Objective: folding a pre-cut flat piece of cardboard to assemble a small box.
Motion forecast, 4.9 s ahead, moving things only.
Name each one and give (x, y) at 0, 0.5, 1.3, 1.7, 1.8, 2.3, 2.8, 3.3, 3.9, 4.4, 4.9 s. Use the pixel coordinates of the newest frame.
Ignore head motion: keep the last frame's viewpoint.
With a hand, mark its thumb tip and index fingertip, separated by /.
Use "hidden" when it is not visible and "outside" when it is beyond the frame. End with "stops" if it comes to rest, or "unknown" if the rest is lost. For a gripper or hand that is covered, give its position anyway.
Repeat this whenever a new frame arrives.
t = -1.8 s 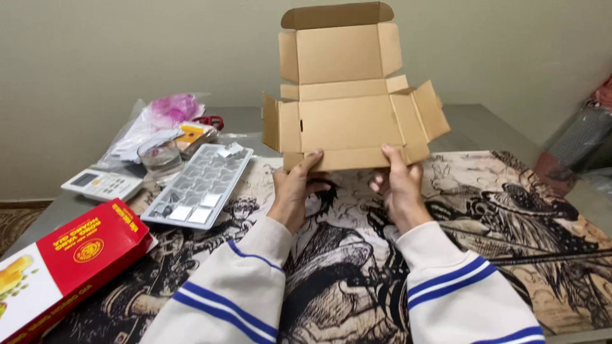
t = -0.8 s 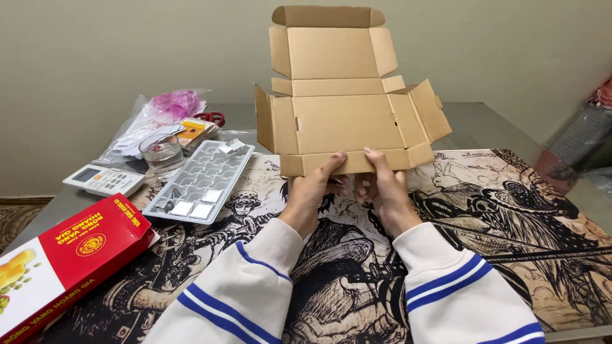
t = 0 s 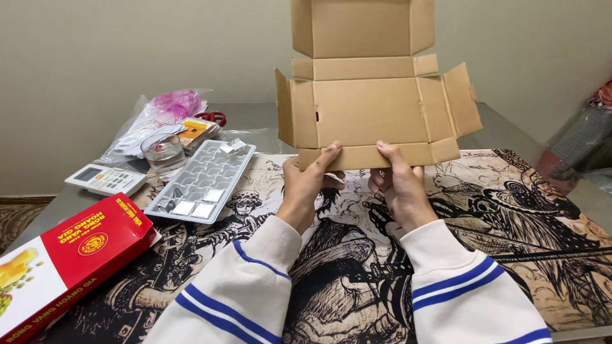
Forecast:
flat brown cardboard box blank: (365, 71) (372, 74) (366, 86) (375, 75) (378, 76) (365, 79) (372, 71) (363, 67) (347, 66) (345, 77) (342, 75)
left hand: (340, 144)/(334, 156) (342, 147)/(339, 160) (343, 152)/(332, 161) (347, 146)/(342, 154) (336, 147)/(334, 155) (341, 152)/(332, 158) (326, 144)/(330, 152) (342, 158)/(336, 159) (321, 145)/(318, 151) (325, 144)/(321, 150) (319, 142)/(315, 148)
right hand: (379, 143)/(387, 146) (365, 151)/(370, 154) (358, 160)/(361, 164) (366, 159)/(370, 159) (366, 158)/(371, 158) (351, 162)/(355, 165) (359, 157)/(364, 164) (360, 151)/(366, 159) stops

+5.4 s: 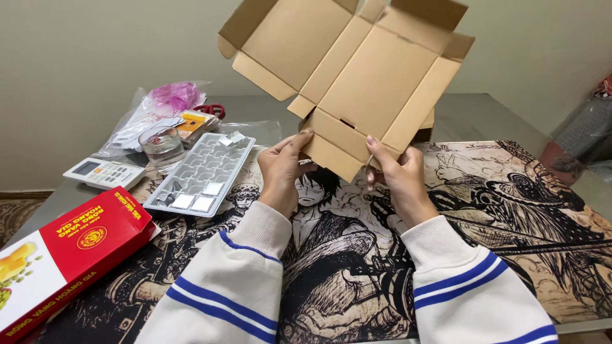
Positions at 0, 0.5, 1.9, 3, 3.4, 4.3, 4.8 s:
flat brown cardboard box blank: (339, 61) (340, 62) (320, 101) (317, 95) (314, 92) (321, 93) (322, 82)
left hand: (313, 131)/(309, 138) (319, 132)/(316, 136) (339, 144)/(329, 137) (325, 131)/(324, 142) (322, 129)/(303, 142) (312, 129)/(296, 136) (310, 124)/(301, 131)
right hand: (365, 140)/(366, 151) (375, 135)/(374, 147) (380, 132)/(378, 139) (368, 137)/(389, 126) (368, 137)/(388, 122) (373, 140)/(393, 124) (404, 130)/(389, 128)

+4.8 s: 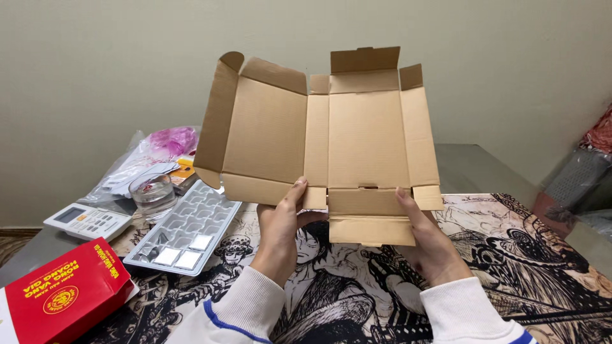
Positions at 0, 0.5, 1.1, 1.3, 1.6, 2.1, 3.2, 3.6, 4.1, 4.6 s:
flat brown cardboard box blank: (319, 139) (292, 136) (343, 150) (341, 157) (342, 156) (366, 151) (385, 141) (381, 140) (381, 143) (366, 137)
left hand: (306, 179)/(298, 184) (289, 178)/(282, 179) (342, 204)/(337, 206) (341, 203)/(339, 205) (340, 203)/(334, 201) (317, 191)/(311, 195) (331, 193)/(325, 196) (320, 184)/(314, 191) (323, 190)/(318, 199) (311, 185)/(307, 194)
right hand: (402, 189)/(385, 183) (397, 193)/(375, 184) (365, 205)/(367, 203) (376, 203)/(382, 199) (375, 199)/(386, 193) (387, 191)/(393, 194) (381, 189)/(385, 206) (376, 193)/(379, 200) (369, 194)/(374, 201) (350, 207)/(350, 217)

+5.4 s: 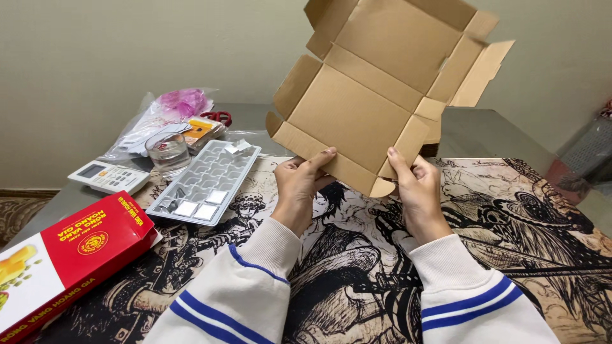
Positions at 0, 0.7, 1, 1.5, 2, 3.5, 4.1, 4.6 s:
flat brown cardboard box blank: (376, 75) (365, 72) (362, 71) (351, 64) (364, 62) (360, 71) (354, 58) (368, 64)
left hand: (334, 147)/(326, 153) (326, 141)/(315, 147) (323, 139)/(309, 144) (320, 136)/(307, 140) (312, 136)/(305, 135) (315, 138)/(309, 137) (310, 136)/(305, 136) (323, 141)/(317, 140)
right hand: (391, 143)/(389, 155) (379, 153)/(377, 167) (382, 154)/(380, 168) (387, 150)/(380, 164) (400, 145)/(393, 159) (415, 141)/(391, 153) (409, 142)/(380, 160) (408, 144)/(401, 156)

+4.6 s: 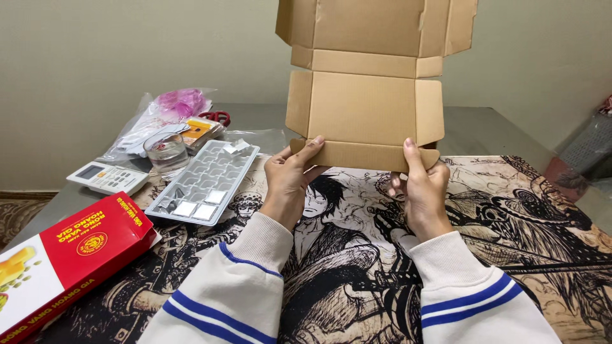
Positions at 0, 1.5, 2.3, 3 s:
flat brown cardboard box blank: (364, 62) (367, 74) (350, 79) (340, 78)
left hand: (320, 140)/(315, 139) (328, 147)/(320, 141) stops
right hand: (405, 141)/(399, 154) (390, 144)/(398, 151) (373, 153)/(380, 161) (371, 156)/(375, 169)

